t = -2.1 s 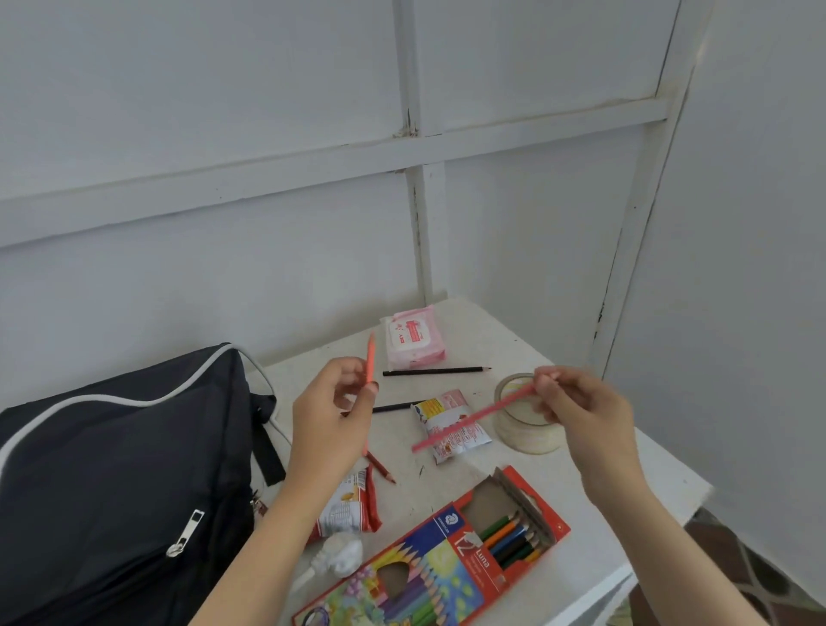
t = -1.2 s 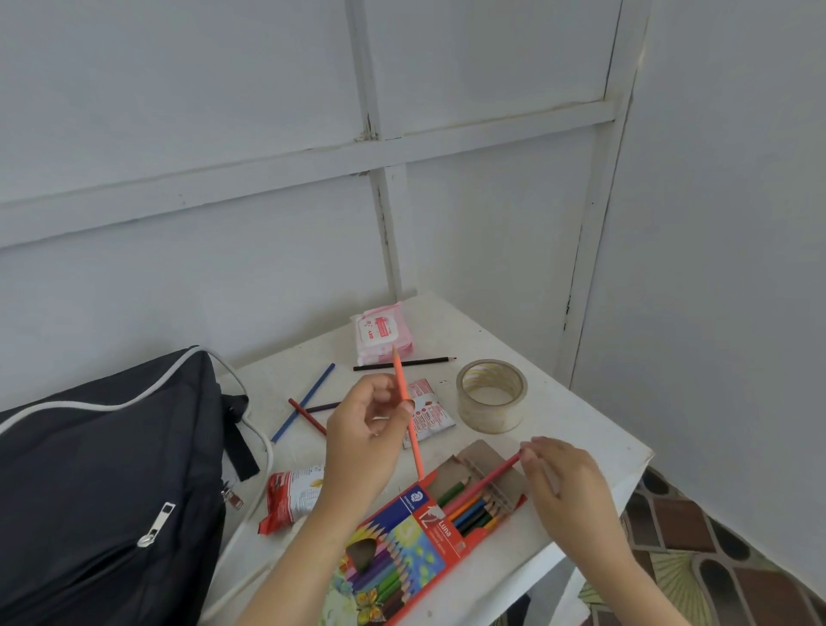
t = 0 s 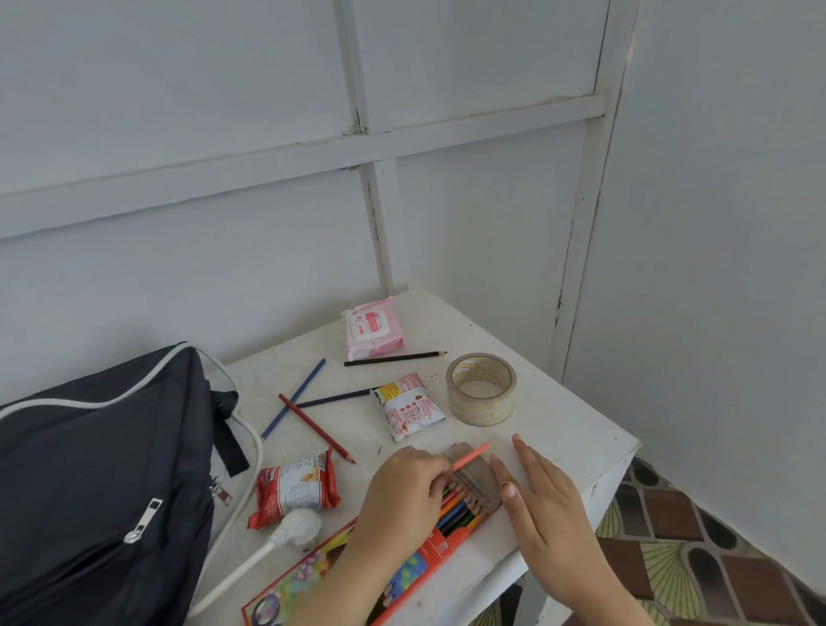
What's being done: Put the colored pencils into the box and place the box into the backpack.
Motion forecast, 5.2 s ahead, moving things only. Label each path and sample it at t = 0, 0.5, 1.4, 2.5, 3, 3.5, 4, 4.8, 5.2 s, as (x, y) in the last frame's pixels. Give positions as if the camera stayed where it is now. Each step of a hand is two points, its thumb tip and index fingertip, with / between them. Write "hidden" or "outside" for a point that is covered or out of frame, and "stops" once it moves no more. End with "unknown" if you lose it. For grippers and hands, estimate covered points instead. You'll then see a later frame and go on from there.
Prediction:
orange colored pencil: (458, 463) (430, 485) (422, 492) (422, 492) (422, 492) (422, 492) hidden hidden hidden
black colored pencil: (394, 359) (394, 359) (391, 359) (404, 344) (505, 445) (479, 486) (456, 515) (456, 515) hidden
red colored pencil: (318, 430) (318, 430) (317, 431) (311, 373) (330, 388) (354, 395) (434, 422) (460, 457) (446, 482)
colored pencil box: (398, 561) (379, 557) stops
left hand: (453, 464)/(462, 450) (431, 509)/(424, 501) (328, 416)/(341, 417) (314, 380)/(319, 365) (331, 392)/(332, 376) (356, 397)/(356, 379) (433, 421)/(438, 402) (459, 457)/(474, 432) (447, 501)/(430, 530)
right hand: (514, 492)/(488, 442) (474, 484)/(470, 441) (436, 341)/(433, 338) (424, 312)/(424, 309) (535, 389)/(542, 378) (512, 440)/(512, 441) (500, 496)/(475, 490) (512, 490)/(486, 454) (481, 478)/(463, 455)

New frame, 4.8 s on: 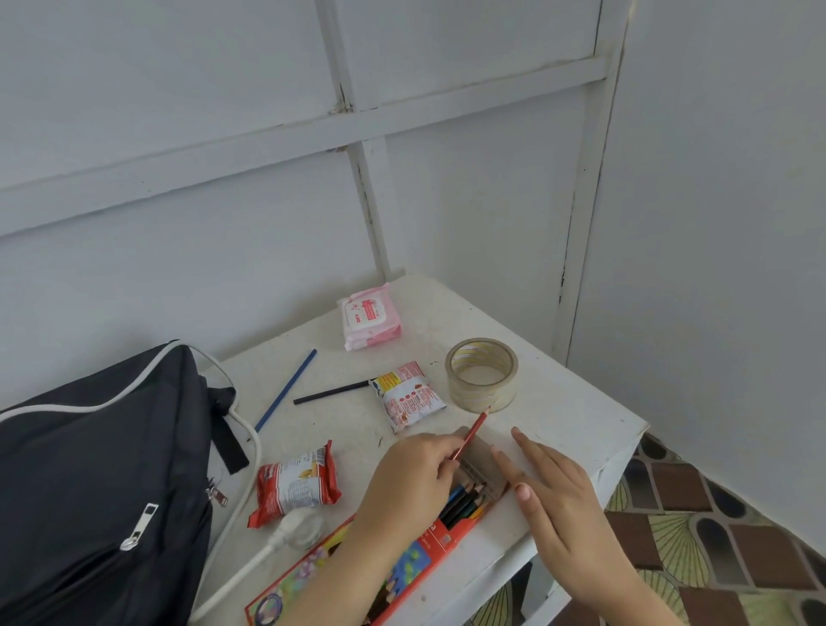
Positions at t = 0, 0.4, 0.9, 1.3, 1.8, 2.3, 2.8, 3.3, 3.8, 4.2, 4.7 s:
red colored pencil: (462, 447) (449, 472) (441, 478) (435, 483) (435, 483) (435, 483) hidden hidden hidden hidden hidden
dark purple colored pencil: (336, 391) (336, 391) (336, 391) (328, 392) (314, 363) (354, 337) (455, 420) (492, 456) (460, 500) hidden hidden
blue colored pencil: (285, 391) (285, 391) (285, 391) (287, 381) (303, 383) (343, 415) (329, 392) (307, 388) (377, 403) (442, 419) (448, 430)
colored pencil box: (400, 552) (379, 549) stops
left hand: (460, 447)/(475, 421) (449, 494)/(433, 523) (327, 417)/(335, 398) (260, 412)/(259, 410) (248, 387)/(256, 389) (334, 425)/(307, 421) (312, 403)/(307, 406) (299, 358)/(301, 345) (362, 347)/(367, 331) (445, 380)/(455, 365) (464, 400)/(467, 357)
right hand: (515, 480)/(487, 444) (483, 469)/(465, 444) (406, 427)/(403, 423) (356, 384)/(361, 374) (352, 357)/(350, 352) (402, 337)/(381, 331) (481, 371)/(495, 351) (520, 409)/(542, 384) (501, 483)/(484, 475) (506, 499)/(474, 467) (503, 494)/(470, 460)

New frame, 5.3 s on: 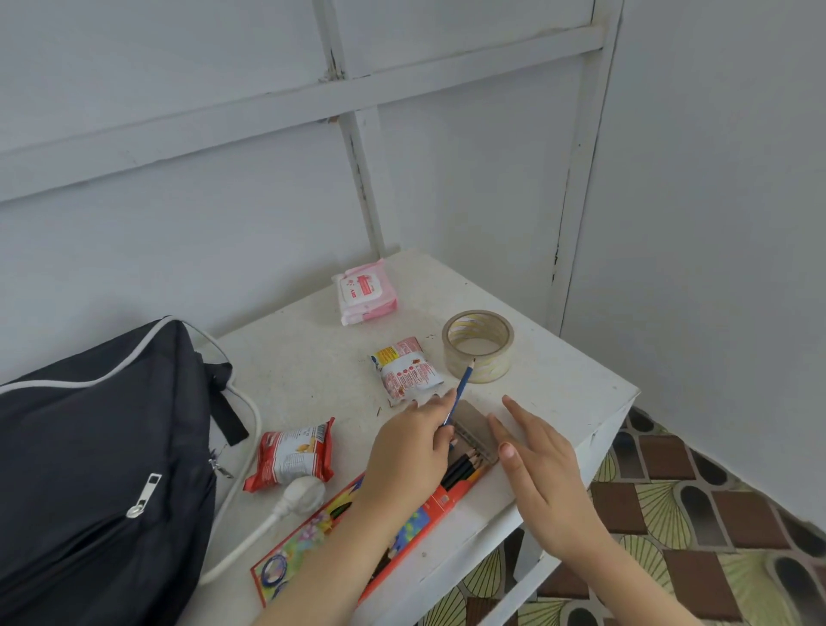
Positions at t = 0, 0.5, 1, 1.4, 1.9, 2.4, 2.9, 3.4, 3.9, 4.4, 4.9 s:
blue colored pencil: (453, 407) (454, 444) (452, 448) (456, 456) (443, 459) hidden hidden hidden hidden hidden hidden
left hand: (449, 416)/(456, 372) (447, 495)/(435, 473) (445, 517)/(437, 475) (447, 516)/(443, 451) (452, 514)/(436, 473) (463, 557)/(446, 463) (455, 580)/(439, 482) (454, 602)/(444, 498) (447, 574)/(439, 481) (437, 586)/(402, 460) (438, 579)/(398, 463)
right hand: (503, 443)/(481, 412) (503, 444)/(480, 411) (503, 444)/(484, 409) (501, 444)/(485, 411) (505, 437)/(484, 412) (489, 467)/(470, 459) (487, 512)/(457, 467) (499, 551)/(454, 479) (460, 546)/(424, 477) (469, 544)/(441, 433) (479, 551)/(432, 443)

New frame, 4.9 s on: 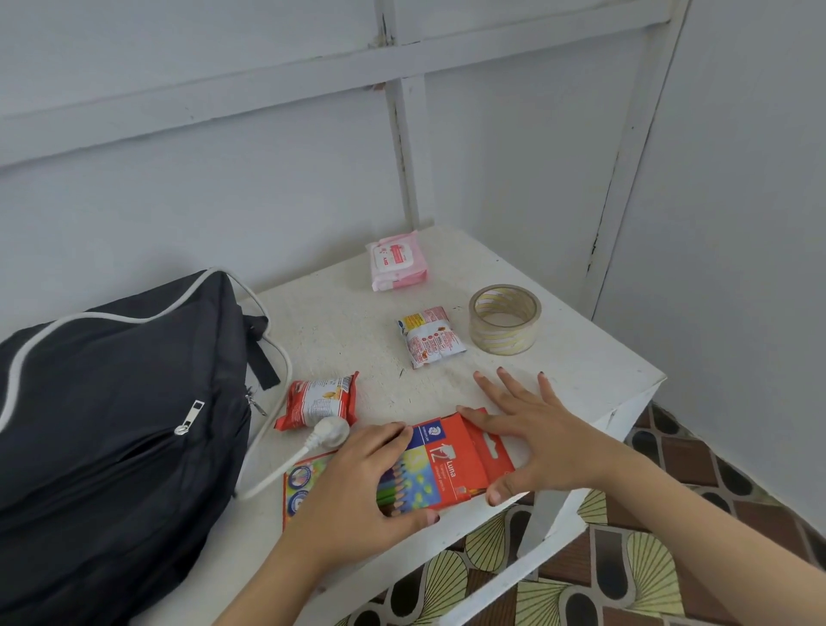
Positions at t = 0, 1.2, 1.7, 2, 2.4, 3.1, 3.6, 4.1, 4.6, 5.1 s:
colored pencil box: (400, 476) (457, 461) (444, 428) (361, 405) (304, 431) (293, 452) (295, 449) (293, 448) stops
black backpack: (123, 428) (123, 428) (123, 428) (123, 428) (123, 428) (133, 470) (170, 452) (157, 456) stops
left hand: (446, 518)/(417, 417) (446, 512)/(441, 409) (333, 435)/(355, 400) (223, 490)/(251, 432) outside/(105, 517) outside (51, 366)/(59, 326) (60, 449)/(51, 369) (65, 366)/(56, 309) (59, 419)/(64, 356)
right hand: (487, 500)/(451, 403) (478, 512)/(447, 405) (482, 475)/(449, 399) (360, 461)/(380, 386) (274, 472)/(336, 423) (258, 490)/(321, 453) (258, 490)/(324, 451) (257, 490)/(322, 449) stops

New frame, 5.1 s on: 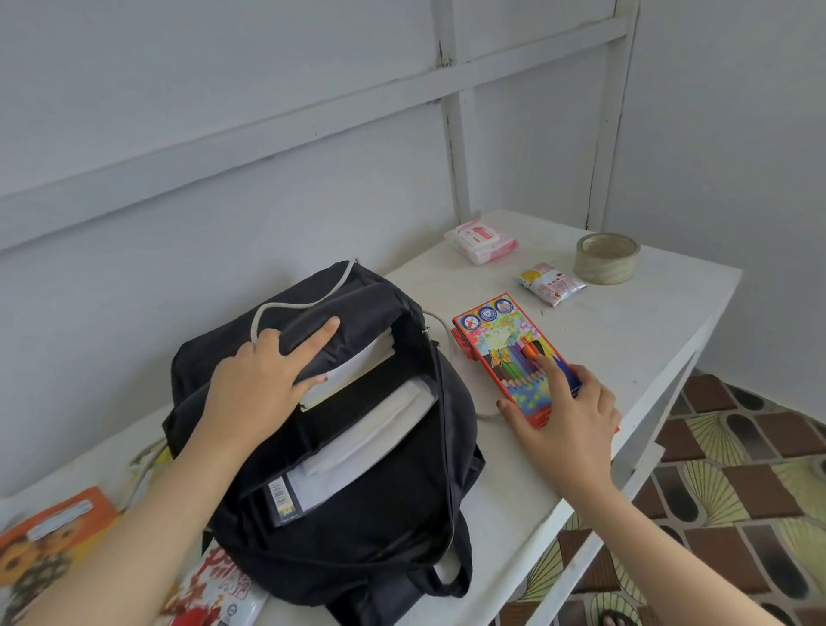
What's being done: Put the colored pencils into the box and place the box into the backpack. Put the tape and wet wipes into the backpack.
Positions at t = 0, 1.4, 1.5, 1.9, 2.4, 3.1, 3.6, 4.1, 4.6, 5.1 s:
colored pencil box: (520, 361) (358, 357) (366, 361) (359, 340) (360, 337) (368, 345) stops
black backpack: (329, 439) (346, 429) (346, 430) (344, 426) (344, 427) (345, 424) (325, 401) (326, 400) (340, 418) (342, 432)
roll of clear tape: (607, 258) (607, 258) (607, 258) (607, 258) (607, 258) (607, 258) (607, 258) (610, 251) (556, 263) (427, 364)
left hand: (324, 375)/(325, 318) (312, 296)/(335, 263) (311, 299)/(334, 266) (308, 287)/(331, 258) (304, 291)/(326, 261) (334, 315)/(345, 285) (436, 295)/(430, 290) (432, 302)/(428, 288) (367, 375)/(367, 307) (324, 343)/(332, 286)
right hand: (503, 397)/(542, 354) (341, 386)/(367, 336) (359, 400)/(374, 336) (344, 371)/(363, 319) (337, 397)/(354, 339) (449, 335)/(431, 329) (594, 286)/(604, 251) (617, 265)/(623, 253) (559, 282)/(570, 267) (446, 404)/(448, 385)

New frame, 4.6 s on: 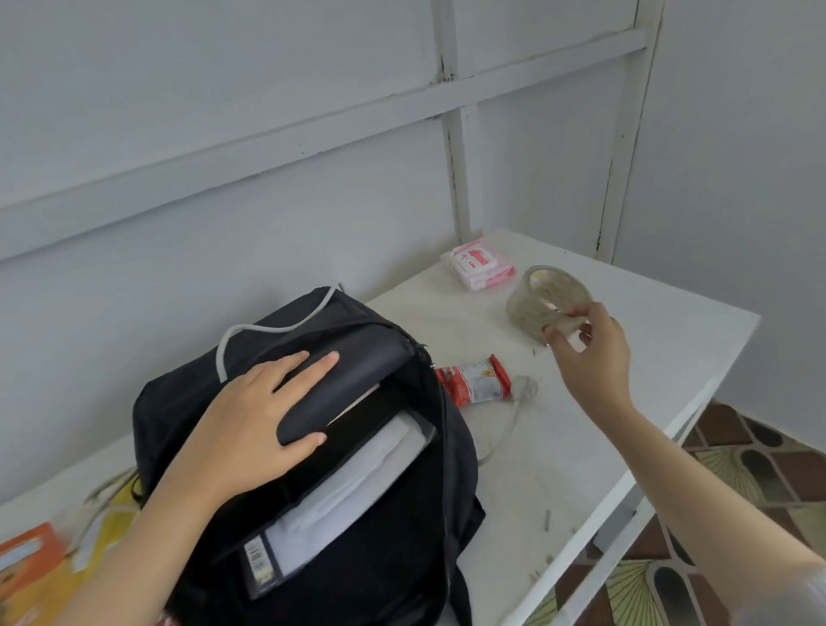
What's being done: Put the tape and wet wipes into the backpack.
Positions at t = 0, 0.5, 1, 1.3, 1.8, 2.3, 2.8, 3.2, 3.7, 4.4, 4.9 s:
black backpack: (310, 458) (310, 475) (303, 466) (283, 421) (283, 421) (283, 421) (286, 423) (317, 456) (317, 478) (320, 477) (321, 467)
roll of clear tape: (549, 305) (393, 419) (377, 437) stops
pink wet wipes pack: (479, 265) (479, 265) (479, 265) (479, 265) (479, 265) (472, 259) (482, 279) (470, 331) (453, 396) (416, 419) (265, 510)
left hand: (324, 432)/(331, 353) (279, 394)/(290, 333) (343, 400)/(347, 342) (497, 400)/(503, 363) (510, 352)/(504, 360) (505, 352)/(500, 359) (467, 378)/(477, 366) (339, 468)/(364, 386) (239, 392)/(235, 336) (240, 438)/(271, 368) (218, 408)/(252, 366)
right hand: (549, 328)/(562, 313) (407, 472)/(409, 452) (424, 432)/(414, 400) (505, 346)/(495, 328) (491, 288)/(491, 264) (473, 275)/(484, 252) (485, 297)/(493, 271) (468, 358)/(483, 323) (445, 433)/(468, 389) (402, 460)/(430, 410) (264, 565)/(282, 492)

